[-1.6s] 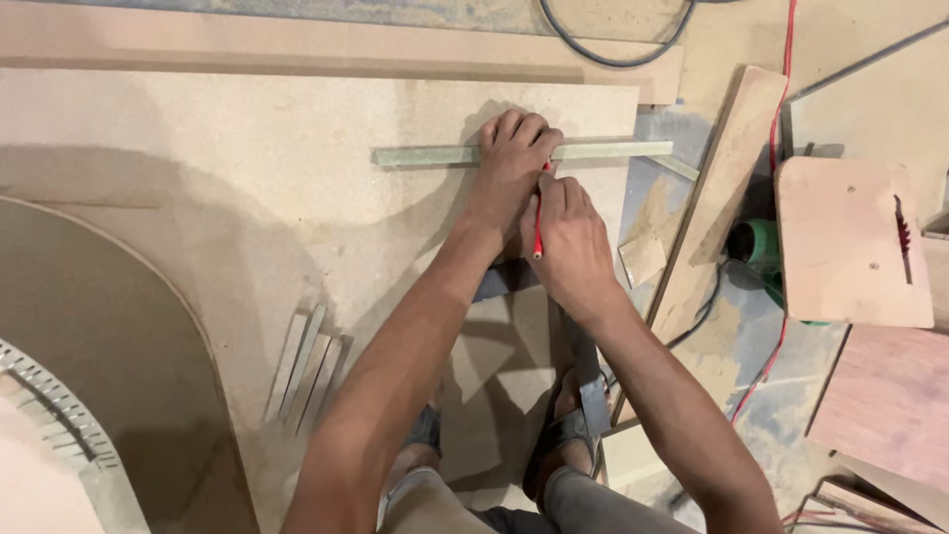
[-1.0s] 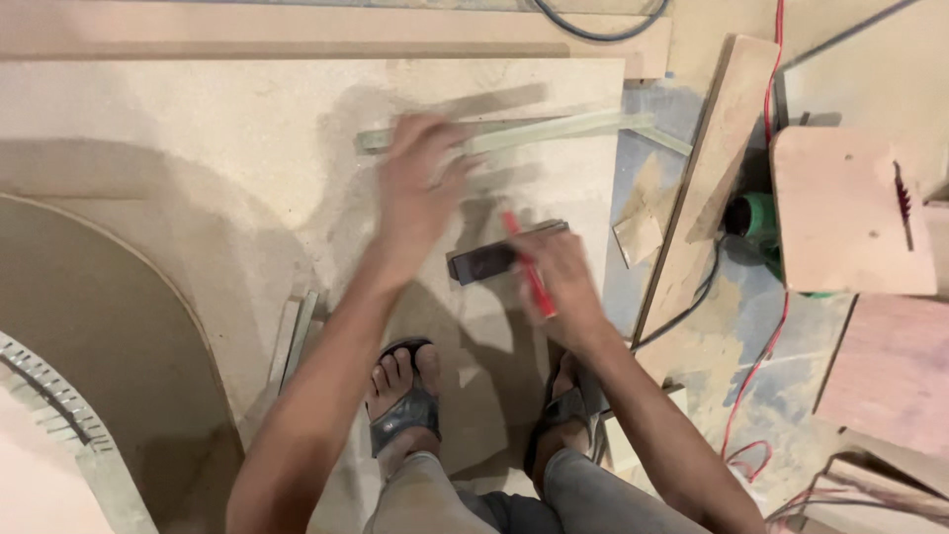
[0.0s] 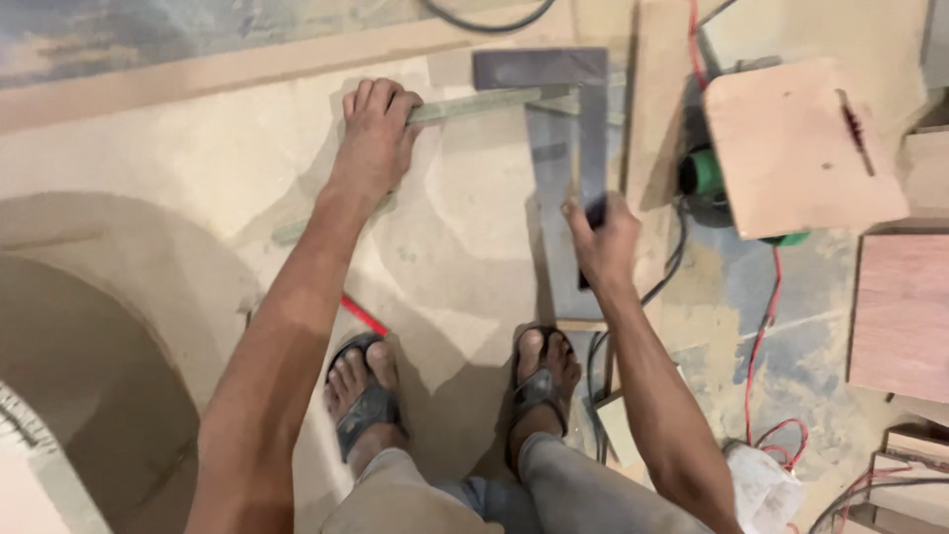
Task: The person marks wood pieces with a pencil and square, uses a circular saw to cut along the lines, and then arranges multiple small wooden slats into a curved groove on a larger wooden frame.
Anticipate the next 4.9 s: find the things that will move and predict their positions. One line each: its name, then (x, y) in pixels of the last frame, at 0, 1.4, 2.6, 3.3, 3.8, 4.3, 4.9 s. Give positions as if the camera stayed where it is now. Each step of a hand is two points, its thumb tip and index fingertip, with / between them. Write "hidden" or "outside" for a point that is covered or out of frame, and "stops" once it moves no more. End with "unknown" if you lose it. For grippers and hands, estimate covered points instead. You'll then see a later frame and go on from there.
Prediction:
dark metal try square: (587, 96) (512, 111) (519, 107) (524, 116) stops
green circular saw with wooden base: (786, 154) (779, 166) (638, 118) (639, 109) (647, 108) (648, 99) (643, 87)
long pale green wood strip: (477, 102) (540, 84) (479, 91) (483, 88) stops
left hand: (417, 131)/(418, 108) (461, 112)/(451, 52) (481, 101)/(454, 45) (487, 99)/(461, 46) (485, 98)/(462, 41) (486, 101)/(462, 44) (484, 111)/(462, 52)
right hand: (568, 203)/(591, 218) (791, 237)/(774, 212) (665, 135)/(664, 132) (670, 117)/(665, 131) (671, 113)/(666, 113) (670, 103)/(663, 111) (671, 68)/(662, 82)

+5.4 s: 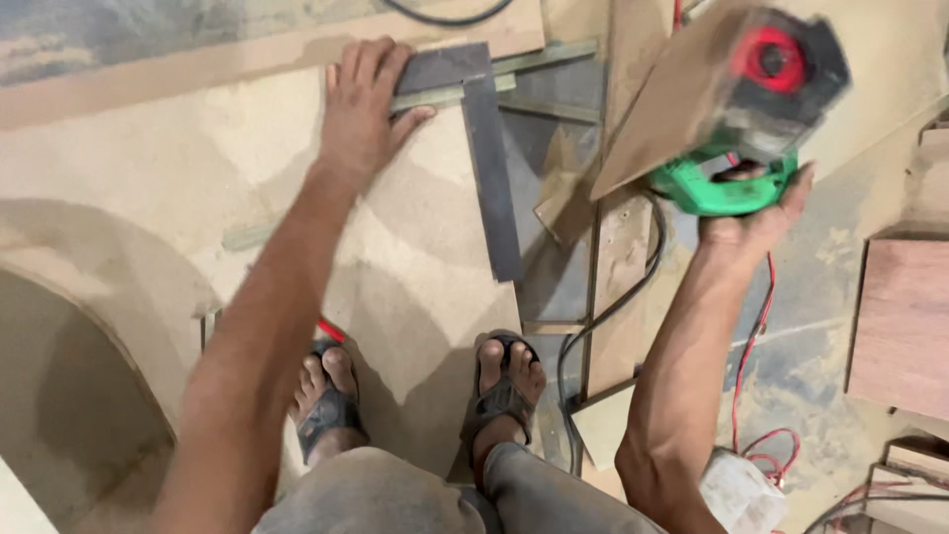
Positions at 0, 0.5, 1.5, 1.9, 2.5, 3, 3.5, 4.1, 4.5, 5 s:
dark metal try square: (479, 113) (487, 104) (466, 240) (426, 248) stops
green circular saw with wooden base: (727, 107) (778, 109) (766, 118) stops
long pale green wood strip: (449, 95) (435, 92) (339, 85) (412, 127) (401, 131) (391, 129) (336, 128) stops
short pale green wood slat: (259, 234) (259, 234) (259, 234) (259, 234) (395, 123) (437, 80) (503, 55) (327, 122) stops
left hand: (432, 117)/(403, 46) (330, 89)/(333, 74) (262, 107)/(246, 87) (330, 146)/(317, 116) (345, 158)/(334, 132) (350, 157)/(335, 130) (417, 124)/(410, 94) (296, 145)/(267, 114) (297, 137)/(277, 111) (299, 137)/(275, 104)
right hand: (801, 166)/(774, 167) (807, 198)/(776, 180) (491, 320)/(516, 315) (484, 213)/(488, 189) (475, 118)/(465, 100) (507, 96)/(497, 75) (568, 92)/(567, 76) (401, 126)/(388, 107) (403, 139)/(389, 111) (400, 138)/(396, 123)

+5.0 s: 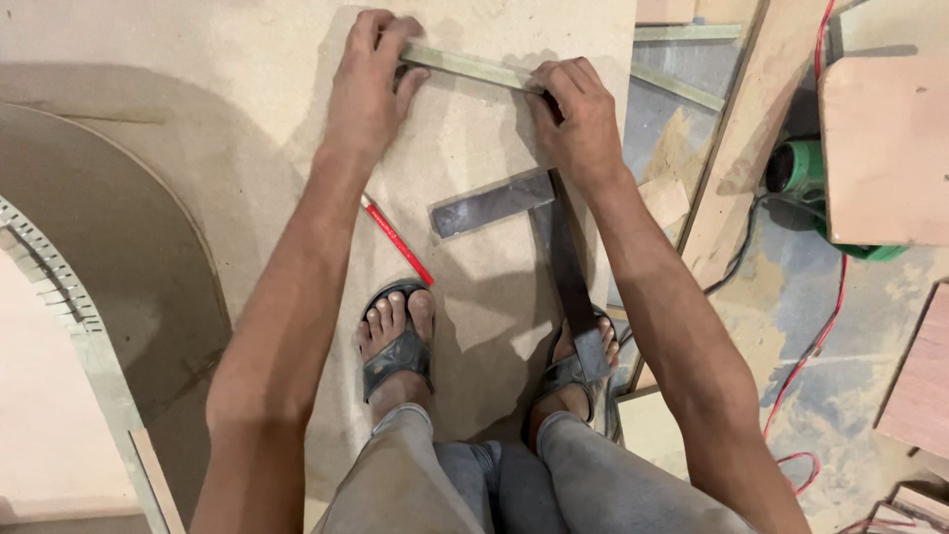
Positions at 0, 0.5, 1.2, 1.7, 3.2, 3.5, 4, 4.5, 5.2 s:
red pencil: (396, 239) (396, 239) (396, 239) (396, 239) (566, 148) (529, 215) (438, 185) stops
dark metal try square: (549, 220) (549, 220) (549, 220) (549, 220) (549, 220) (549, 220) (568, 214) (731, 144) (701, 77)
long pale green wood strip: (467, 71) (470, 74) (469, 77) (474, 76) (501, 69) (511, 70) (511, 70) (588, 91) (621, 104)
short pale green wood slat: (469, 65) (470, 69) (468, 70) (471, 68) (474, 60) (459, 62) (417, 115) (354, 130) (354, 130)
left hand: (425, 75)/(415, 33) (415, 71)/(411, 44) (415, 70)/(406, 54) (427, 80)/(423, 72) (480, 117)/(494, 64) (487, 108)/(495, 75) (418, 131)/(421, 108) (537, 100)/(550, 77) (566, 130)/(587, 72)
right hand: (529, 98)/(534, 81) (528, 95)/(532, 83) (528, 96)/(531, 79) (533, 97)/(535, 77) (552, 147)/(555, 112) (514, 212)/(511, 185) (553, 301)/(600, 253) (669, 255)/(697, 263) (646, 193)/(664, 193)

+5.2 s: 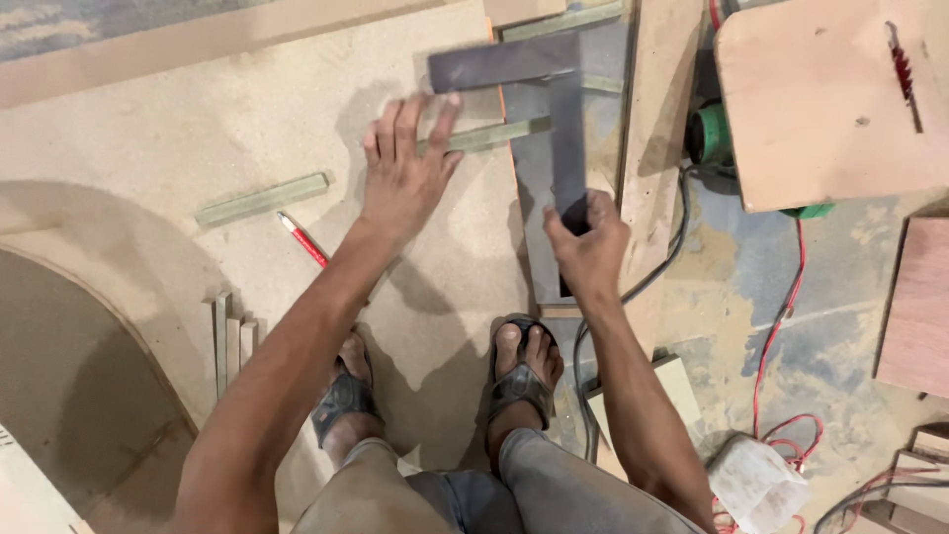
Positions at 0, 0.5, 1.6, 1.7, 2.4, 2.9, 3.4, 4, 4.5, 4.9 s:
dark metal try square: (560, 89) (503, 115) (504, 99) (495, 86) (483, 107) (490, 131) stops
green circular saw with wooden base: (820, 107) (820, 107) (788, 44) (749, 20) (628, 141) (633, 137) (627, 136) (628, 129) (628, 127) (627, 119)
long pale green wood strip: (477, 136) (474, 109) (480, 92) (468, 78) (442, 99) (444, 102) (444, 104) stops
left hand: (455, 162)/(451, 105) (462, 128)/(434, 63) (462, 120)/(435, 58) (460, 118)/(433, 54) (450, 120)/(426, 55) (449, 114)/(430, 62) stops
right hand: (549, 208)/(569, 203) (507, 214)/(539, 178) (934, 51)/(923, 44) outside/(943, 32) (649, 166)/(648, 173) (648, 154)/(650, 161) (644, 145)/(639, 151) (644, 140)/(640, 149) (648, 134)/(641, 144) (647, 128)/(641, 136)

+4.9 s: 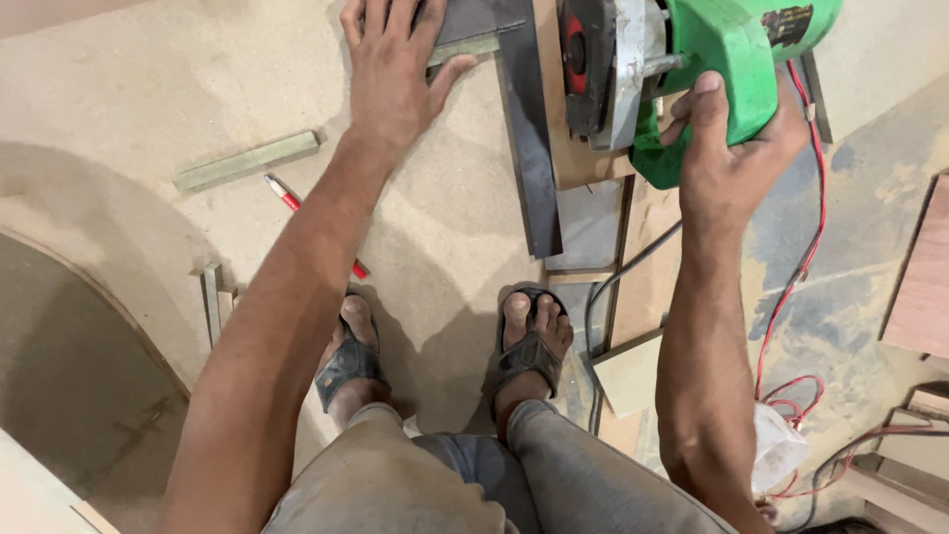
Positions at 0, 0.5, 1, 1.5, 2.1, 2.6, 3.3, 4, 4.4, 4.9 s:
dark metal try square: (519, 77) (520, 79) (518, 73) (513, 56) outside outside (421, 6) stops
green circular saw with wooden base: (682, 62) (674, 48) (748, 37) (852, 18) outside stops
long pale green wood strip: (466, 49) (466, 51) (485, 55) (476, 43) (481, 50) (209, 51) (163, 273) (178, 275) (209, 280) hidden
short pale green wood slat: (248, 162) (248, 162) (248, 162) (248, 162) (248, 162) (248, 162) (210, 180) (97, 335) (124, 345) hidden
bundle of small wooden slats: (216, 303) (216, 303) (216, 303) (216, 303) (216, 303) (216, 303) (216, 303) (191, 301) (214, 298) (210, 276)
left hand: (469, 62)/outside (467, 68)/outside (472, 68)/outside (467, 66)/outside (457, 114)/(453, 55) (205, 122)/(168, 100) (185, 326)/(153, 307) (259, 322)/(169, 321) (261, 307)/(173, 305) (232, 305)/(170, 291)
right hand: (710, 73)/(697, 83) (713, 48)/(699, 52) (858, 62)/(817, 61) (893, 110)/(856, 82) (568, 106)/(600, 94) (537, 136)/(563, 122) (308, 106)/(274, 89) (177, 218)/(149, 234) (279, 293)/(192, 250) (299, 285)/(236, 229)

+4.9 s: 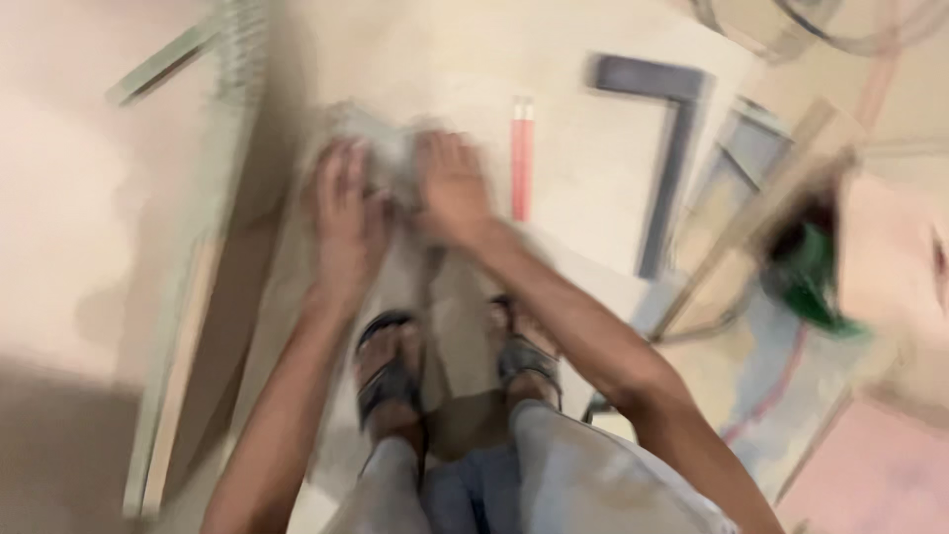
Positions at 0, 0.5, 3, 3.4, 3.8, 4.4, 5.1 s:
bundle of small wooden slats: (389, 156) (397, 191) (417, 104) (449, 104) (449, 103) (453, 110) (448, 118)
pale green wood slat: (163, 62) hidden hidden (378, 142) (400, 139) (407, 134) (409, 137)
left hand: (383, 191)/(362, 143) (415, 205)/(416, 166) unknown
right hand: (409, 215)/(414, 136) (761, 143)/(842, 91) (431, 160)/(460, 62) (441, 144)/(496, 64) (431, 140)/(493, 60) (432, 145)/(494, 61) (446, 141)/(492, 63)

